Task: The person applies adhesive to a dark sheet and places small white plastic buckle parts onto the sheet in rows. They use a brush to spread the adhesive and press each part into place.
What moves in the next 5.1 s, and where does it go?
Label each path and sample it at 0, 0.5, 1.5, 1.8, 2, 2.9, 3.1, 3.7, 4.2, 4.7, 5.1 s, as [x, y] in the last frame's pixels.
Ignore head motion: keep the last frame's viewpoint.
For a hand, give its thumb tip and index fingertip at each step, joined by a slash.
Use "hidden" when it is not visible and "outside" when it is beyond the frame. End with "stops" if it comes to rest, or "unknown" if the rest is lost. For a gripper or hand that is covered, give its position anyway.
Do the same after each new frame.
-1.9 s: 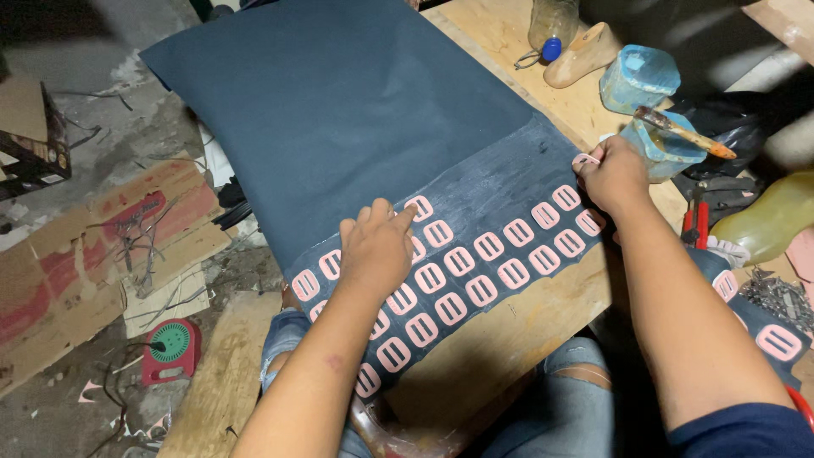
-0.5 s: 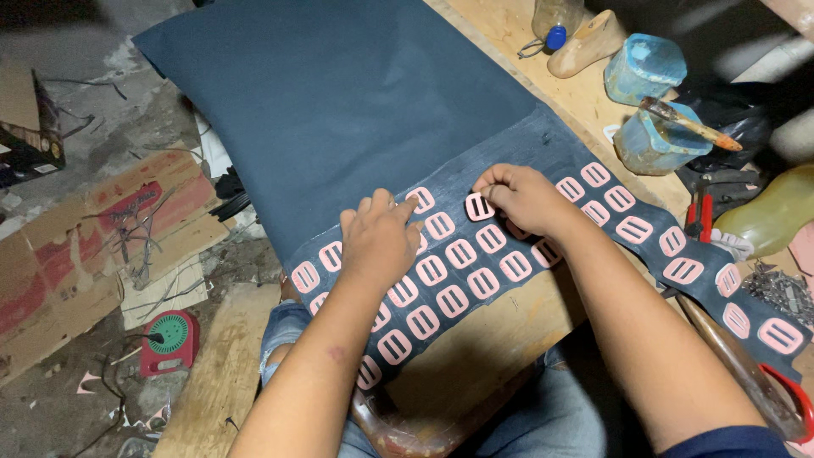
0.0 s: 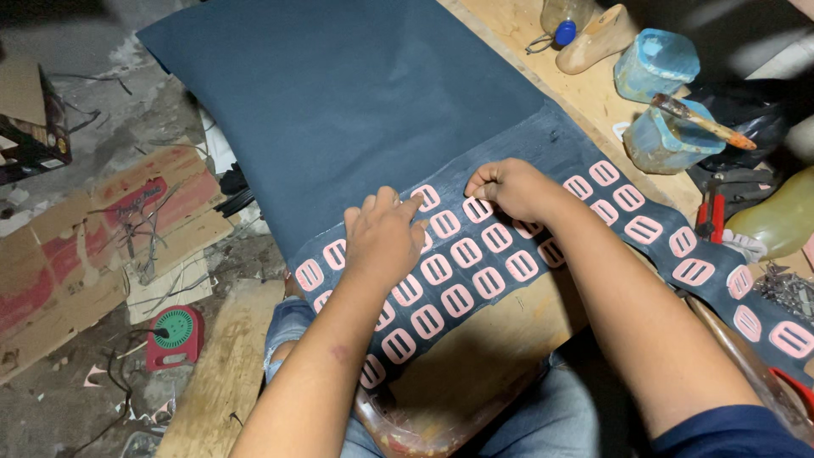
left hand: [425, 226]/[420, 199] [424, 227]/[420, 199] [426, 228]/[421, 198] [426, 228]/[421, 198] [426, 226]/[422, 197] [423, 228]/[418, 198] [423, 229]/[417, 197] [422, 232]/[417, 199] [423, 231]/[418, 198] [424, 232]/[419, 198] [437, 238]/[426, 205]
right hand: [475, 192]/[471, 198] [473, 192]/[469, 197] [476, 197]/[468, 203] [475, 197]/[466, 195] [476, 198]/[469, 194] [583, 141]/[582, 131] [605, 134]/[613, 127] [605, 122]/[612, 127] [604, 120]/[612, 122] [598, 95]/[604, 92] [549, 216]/[551, 195]

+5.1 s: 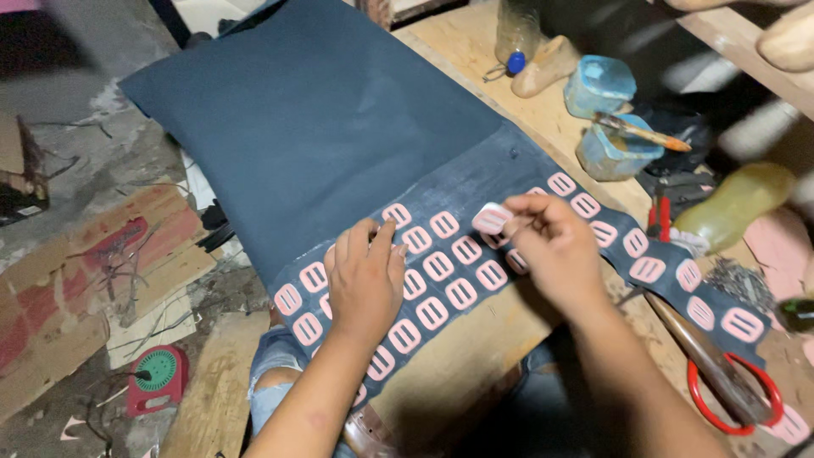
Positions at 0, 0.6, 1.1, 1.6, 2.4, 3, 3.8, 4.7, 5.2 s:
pink and white slotted buckle: [492, 219] [489, 369] [483, 365] [483, 378] [439, 368] [441, 367] [449, 341] [402, 347] [389, 348]
blue square glue tub: [618, 148] [618, 148] [618, 148] [618, 148] [618, 148] [614, 150] [563, 265] [484, 332] [476, 338]
orange-tipped glue brush: [642, 132] [642, 132] [642, 132] [642, 132] [631, 130] [657, 123] [639, 242] [537, 317] [523, 332]
left hand: [408, 257]/[396, 226] [479, 378]/[488, 354] [473, 384]/[473, 353] [478, 393]/[486, 356] [440, 387]/[443, 353] [443, 380]/[445, 357] [446, 351]/[455, 342] [393, 340]/[404, 338] [402, 355]/[390, 343]
right hand: [511, 229]/[512, 209] [507, 392]/[503, 380] [506, 385]/[504, 355] [507, 387]/[499, 382] [667, 130]/[658, 139] [706, 104]/[676, 109] [698, 236]/[662, 230] [581, 295]/[550, 291] [514, 336]/[520, 312]

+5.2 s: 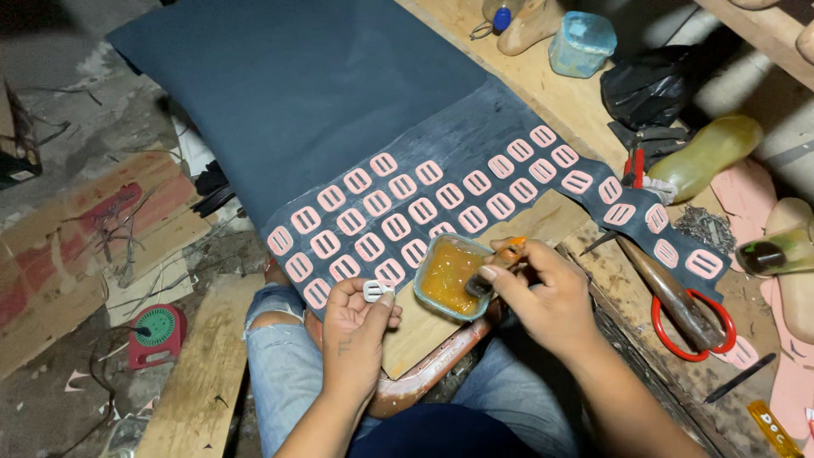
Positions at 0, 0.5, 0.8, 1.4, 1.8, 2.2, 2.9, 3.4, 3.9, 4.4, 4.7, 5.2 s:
pink and white slotted buckle: [376, 291] [392, 293] [413, 294] [436, 298] [437, 296] [430, 293] [453, 305] [457, 305] [461, 296] [466, 225] [473, 167] [450, 186]
orange-tipped glue brush: [497, 263] [506, 272] [559, 280] [542, 298] [521, 314] [553, 299] [517, 305] [529, 290] [513, 262] [504, 187] [512, 159] [470, 139]
left hand: [388, 297]/[378, 287] [397, 306]/[386, 280] [413, 310]/[409, 282] [439, 307]/[433, 287] [440, 307]/[432, 284] [427, 303]/[426, 275] [440, 318]/[442, 290] [444, 318]/[449, 294] [465, 328]/[460, 309] [437, 276]/[456, 248] [399, 223]/[407, 204] [441, 181]/[441, 174]
right hand: [491, 275]/[499, 254] [514, 281]/[523, 255] [572, 281]/[568, 268] [521, 311]/[544, 278] [505, 325]/[516, 300] [541, 298]/[537, 287] [479, 317]/[487, 278] [498, 296]/[487, 282] [484, 289]/[484, 280] [494, 221]/[493, 225] [487, 159]/[488, 165] [464, 175]/[463, 175]

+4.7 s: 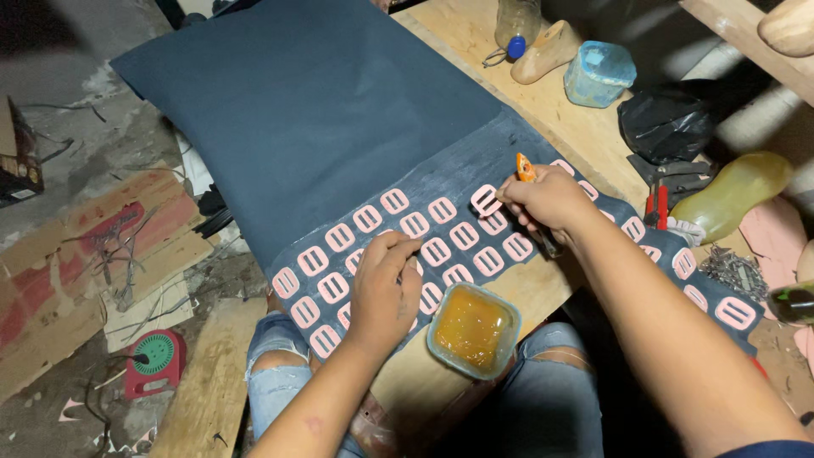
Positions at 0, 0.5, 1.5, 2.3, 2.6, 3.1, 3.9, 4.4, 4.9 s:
pink and white slotted buckle: [487, 200] [464, 220] [471, 199] [470, 201] [468, 202] [467, 203] [467, 203] [468, 203] [468, 194]
orange-tipped glue brush: [534, 204] [493, 191] [502, 177] [500, 178] [495, 181] [490, 181] [495, 180] [490, 183] [486, 226]
left hand: [412, 262]/[420, 243] [455, 217]/[455, 209] [440, 223]/[443, 214] [440, 225]/[454, 202] [432, 241]/[464, 202] [437, 226]/[443, 192] [441, 228]/[451, 201] [435, 227]/[458, 205] [436, 237]/[449, 220]
right hand: [502, 192]/[503, 198] [479, 210]/[478, 210] [481, 195]/[483, 192] [480, 196]/[482, 195] [479, 198]/[481, 196] [479, 198]/[481, 195] [479, 197]/[481, 197] [479, 199]/[480, 199] [475, 214]/[471, 215]

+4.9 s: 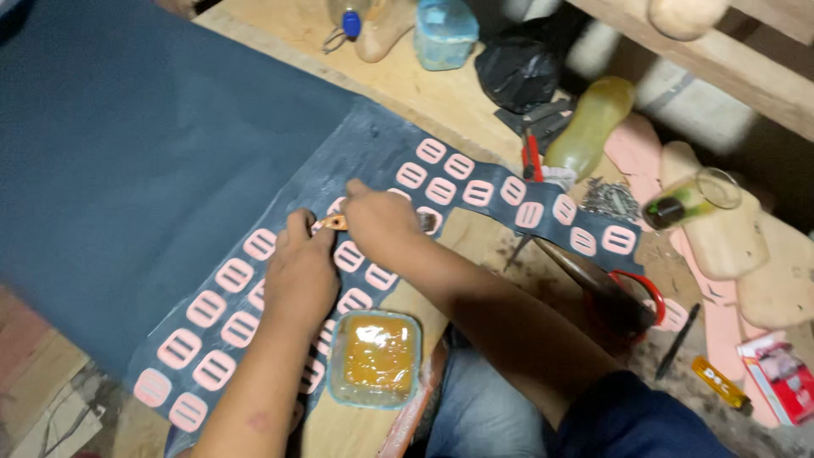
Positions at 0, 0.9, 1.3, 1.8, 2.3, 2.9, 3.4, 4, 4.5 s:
pink and white slotted buckle: [658, 310] [658, 310] [658, 310] [669, 300] [425, 418] [321, 427] [319, 431] [342, 417] [348, 409]
pink and white slotted buckle: [674, 317] [674, 317] [675, 310] [675, 303] [407, 412] [299, 430] [294, 435] [322, 426] [335, 422]
orange-tipped glue brush: [375, 223] [445, 356] [669, 293] [694, 278] [472, 446] [451, 331] [396, 324] [463, 382] [451, 374]
left hand: [321, 254]/[331, 231] [303, 369]/[284, 327] [268, 391]/[256, 356] [279, 381]/[271, 350] [376, 395]/[400, 355] [320, 405]/[323, 374] [318, 402]/[323, 382] [350, 399]/[351, 375] [362, 396]/[361, 365]
right hand: [358, 214]/[357, 215] [429, 373]/[440, 302] [646, 310]/[668, 274] [663, 291]/[676, 282] [446, 402]/[442, 388] [442, 342]/[434, 323] [391, 341]/[390, 314] [447, 400]/[448, 372] [428, 388]/[439, 367]

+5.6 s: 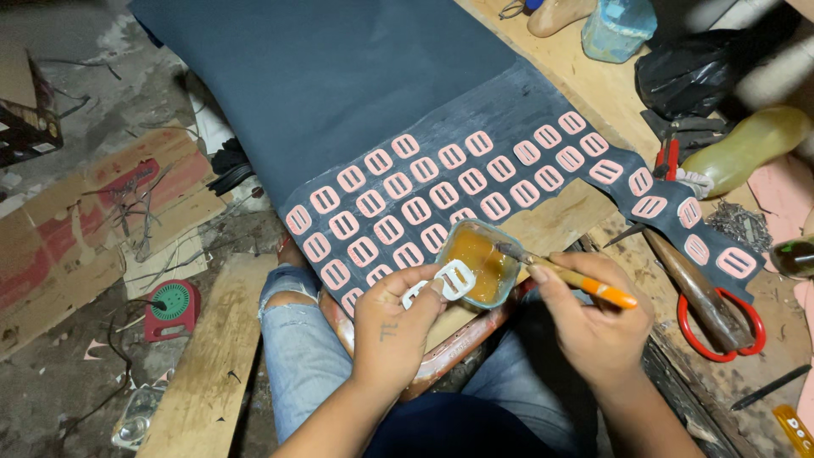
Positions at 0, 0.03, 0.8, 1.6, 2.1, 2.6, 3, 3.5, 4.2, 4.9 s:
pink and white slotted buckle: [454, 280] [453, 278] [473, 285] [516, 138] [505, 141] stops
pink and white slotted buckle: [416, 295] [413, 294] [439, 304] [388, 217] [388, 222] [387, 223] [388, 224] [389, 223] stops
orange-tipped glue brush: [567, 276] [570, 273] [524, 271] [551, 116] [537, 117] [532, 120] [537, 120] [530, 133] [514, 135] [507, 134]
left hand: [438, 286]/[445, 273] [438, 286]/[445, 273] [453, 280]/[460, 275] [400, 209]/[400, 200] [400, 211]/[399, 204] [402, 212]/[400, 204] [401, 212]/[400, 204] [402, 212]/[400, 205] [402, 213]/[401, 204] [397, 222]/[401, 204]
right hand: [540, 279]/[554, 264] [544, 274]/[557, 257] [504, 281]/[490, 264] [527, 134]/[533, 137] [517, 136]/[520, 139] [514, 137]/[524, 142] [520, 143]/[531, 141] [521, 156]/[526, 141] [500, 152]/[514, 125] [499, 151]/[505, 127]

